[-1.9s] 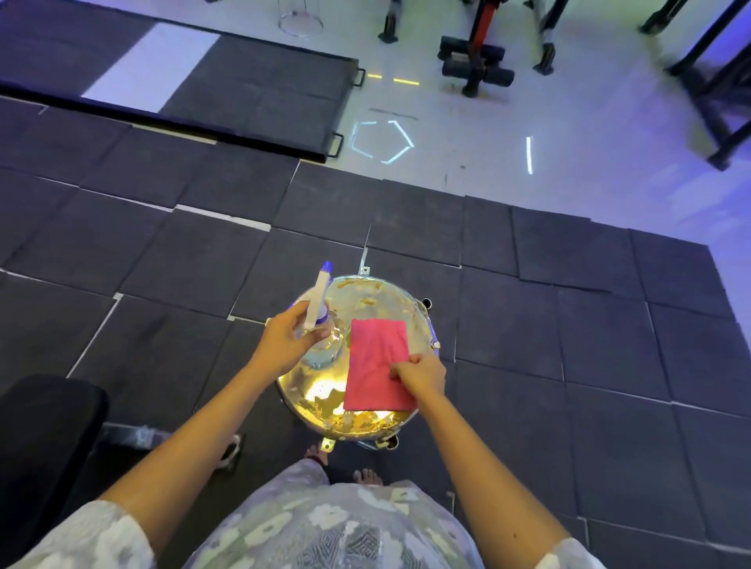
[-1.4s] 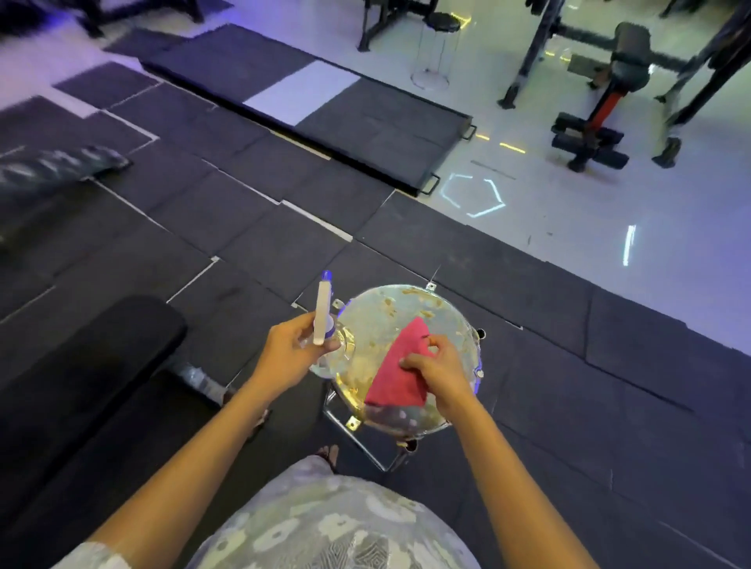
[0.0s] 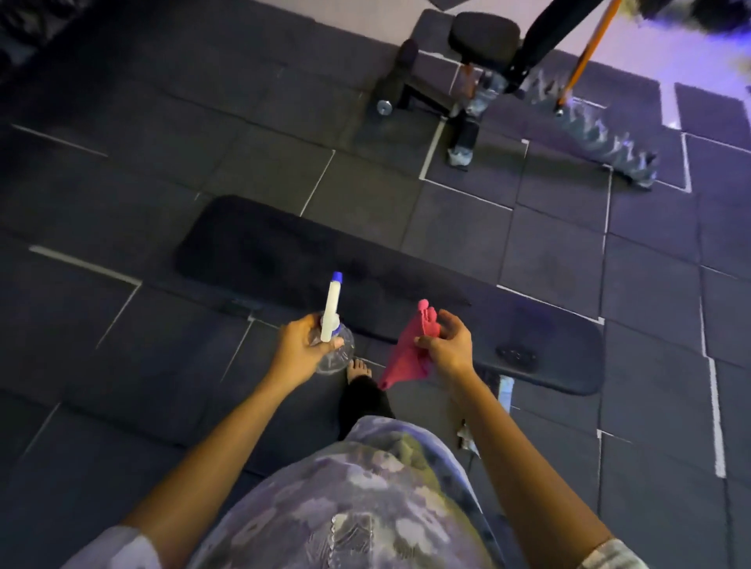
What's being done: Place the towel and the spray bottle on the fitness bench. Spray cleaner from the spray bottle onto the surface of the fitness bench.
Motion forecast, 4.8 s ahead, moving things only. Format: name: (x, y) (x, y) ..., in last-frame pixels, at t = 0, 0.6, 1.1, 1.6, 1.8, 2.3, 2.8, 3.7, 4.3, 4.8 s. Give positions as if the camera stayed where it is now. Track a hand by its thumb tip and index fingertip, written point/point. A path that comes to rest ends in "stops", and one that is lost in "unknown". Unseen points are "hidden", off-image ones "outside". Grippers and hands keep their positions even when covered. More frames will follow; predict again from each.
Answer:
clear spray bottle with white and blue nozzle: (332, 333) (336, 268) (378, 271) (466, 292) (472, 297) (469, 297) (472, 286) (509, 351) (566, 408) (486, 377)
pink towel: (412, 350) (390, 290) stops
left hand: (339, 344)/(336, 322) (339, 280)/(338, 266) (384, 286)/(381, 270) (459, 301)/(458, 294) (465, 306)/(466, 297) (437, 309)/(439, 289) (430, 307)/(429, 295) (475, 326)/(480, 305) (521, 363)/(533, 347) (449, 331)/(454, 317)
right hand: (415, 343)/(437, 316) (420, 301)/(434, 288) (437, 337)/(445, 322) (480, 326)/(481, 310) (489, 323)/(488, 308) (482, 309)/(478, 287) (463, 284)/(476, 257) (512, 328)/(507, 318) (565, 383)/(561, 373) (478, 354)/(486, 349)

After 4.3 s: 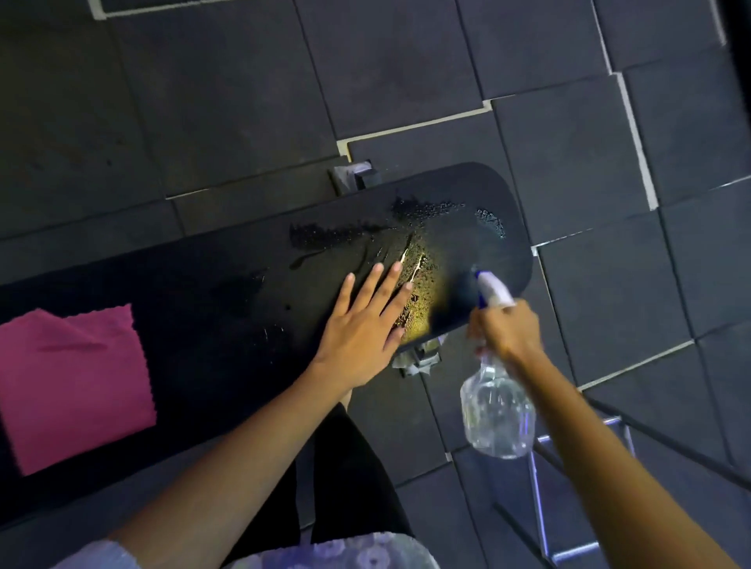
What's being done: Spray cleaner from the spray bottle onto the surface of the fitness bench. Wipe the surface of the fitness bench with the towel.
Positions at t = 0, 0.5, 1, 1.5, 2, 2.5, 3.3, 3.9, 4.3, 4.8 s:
clear spray bottle with white and blue nozzle: (496, 385) (343, 447) (315, 514) (15, 396) outside outside stops
pink towel: (73, 385) (73, 385) (73, 385) (73, 385) (73, 385) (73, 385) outside (158, 318) (181, 304) (195, 286)
left hand: (397, 327)/(403, 283) (243, 373)/(242, 330) (207, 431)/(215, 396) outside/(4, 400) outside/(10, 460) outside/(21, 456) (64, 418)/(79, 369) (76, 394)/(71, 359) (115, 363)/(100, 327) (127, 341)/(107, 305)
right hand: (477, 329)/(464, 309) (310, 394)/(314, 382) (270, 463)/(277, 445) outside outside outside outside (102, 348)/(101, 292) (153, 320)/(141, 271) (158, 303)/(152, 252)

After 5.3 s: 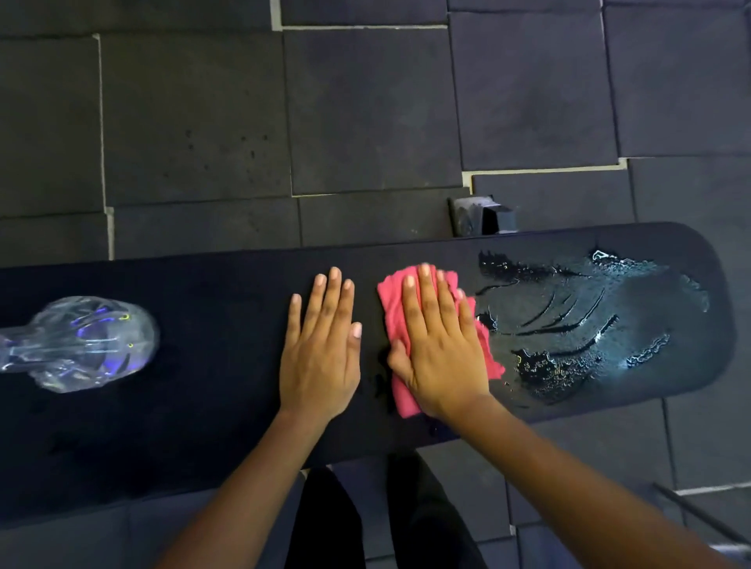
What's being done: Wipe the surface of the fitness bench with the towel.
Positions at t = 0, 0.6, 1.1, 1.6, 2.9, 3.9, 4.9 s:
pink towel: (435, 336) (438, 302) (451, 279) (454, 286) (484, 291) (543, 277) (615, 267)
left hand: (353, 322)/(342, 281) (356, 322)/(344, 282) (380, 333)/(370, 292) (429, 331)/(398, 278) (425, 295)/(414, 253) (477, 311)/(465, 268) (558, 300)/(549, 255)
right hand: (398, 338)/(414, 281) (415, 317)/(430, 264) (426, 249)/(452, 210) (461, 355)/(466, 325) (447, 287)/(453, 241) (524, 272)/(527, 229) (605, 263)/(597, 219)

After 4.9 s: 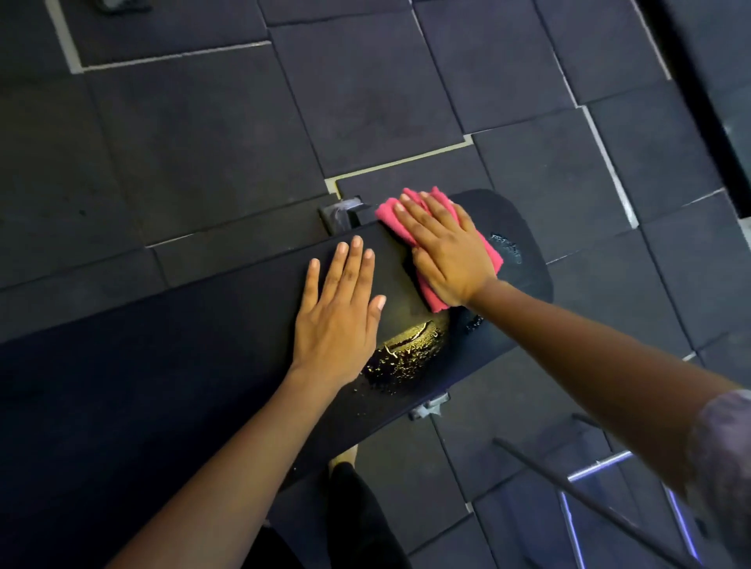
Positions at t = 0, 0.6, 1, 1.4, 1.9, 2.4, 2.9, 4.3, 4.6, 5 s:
pink towel: (439, 244) (519, 246) (525, 288) (508, 309) (476, 326) (344, 402) (450, 354) (351, 324) (271, 403) (186, 340)
left hand: (376, 295)/(361, 253) (387, 295)/(369, 252) (370, 300)/(353, 260) (346, 341)/(333, 301) (335, 338)/(322, 297) (251, 366)/(239, 320) (228, 409)/(223, 362) (153, 433)/(152, 384) (137, 430)/(126, 386) (119, 447)/(89, 403)
right hand: (414, 247)/(401, 207) (506, 235)/(518, 201) (526, 284)/(553, 260) (484, 302)/(488, 257) (451, 325)/(450, 280) (309, 432)/(296, 379) (454, 359)/(440, 306) (320, 315)/(374, 279) (249, 432)/(270, 356) (143, 327)/(180, 268)

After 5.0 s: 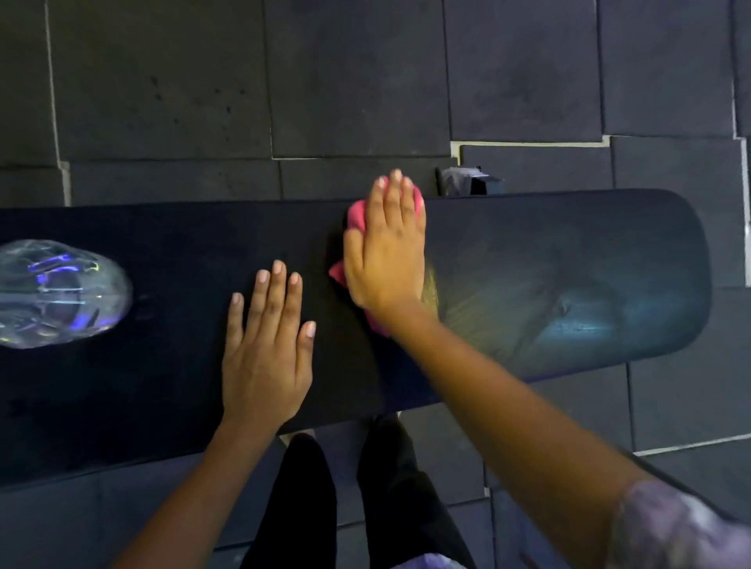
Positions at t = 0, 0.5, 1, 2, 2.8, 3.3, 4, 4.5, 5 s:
pink towel: (378, 249) (373, 252) (373, 295) (395, 259) (450, 224) (440, 405) (393, 333) (445, 291) (317, 328)
left hand: (307, 322)/(287, 276) (305, 324)/(289, 278) (307, 325)/(292, 279) (306, 328)/(291, 277) (303, 326)/(291, 278) (303, 325)/(291, 279) (303, 326)/(289, 278) (291, 374)/(267, 325) (223, 374)/(201, 330)
right hand: (360, 224)/(386, 182) (349, 272)/(368, 204) (349, 309)/(357, 241) (378, 242)/(410, 201) (442, 210)/(481, 182) (464, 387)/(429, 357) (356, 359)/(372, 287) (455, 282)/(460, 232) (324, 306)/(310, 268)

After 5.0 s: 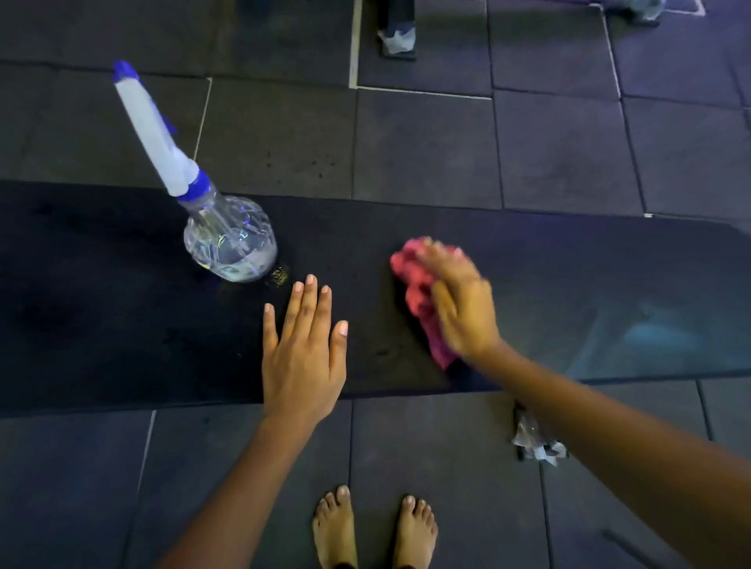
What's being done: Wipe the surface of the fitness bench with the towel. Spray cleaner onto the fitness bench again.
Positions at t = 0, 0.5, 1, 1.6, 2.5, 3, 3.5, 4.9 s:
clear spray bottle with white and blue nozzle: (215, 217) (215, 217) (215, 217) (215, 217) (215, 217) (215, 217) (215, 217) (183, 274)
pink towel: (422, 293) (368, 309) (439, 317) (397, 451) (528, 372) (572, 444) (384, 315) (227, 235)
left hand: (340, 324)/(321, 292) (321, 316)/(306, 282) (312, 336)/(301, 300) (340, 354)/(328, 310) (414, 399)/(395, 351) (403, 406)/(380, 346) (315, 378)/(291, 329) (150, 324)/(153, 287)
right hand: (436, 266)/(420, 245) (377, 338)/(330, 299) (442, 291)/(428, 239) (390, 436)/(350, 397) (511, 398)/(496, 341) (540, 361)/(522, 330) (371, 288)/(383, 228) (153, 235)/(124, 193)

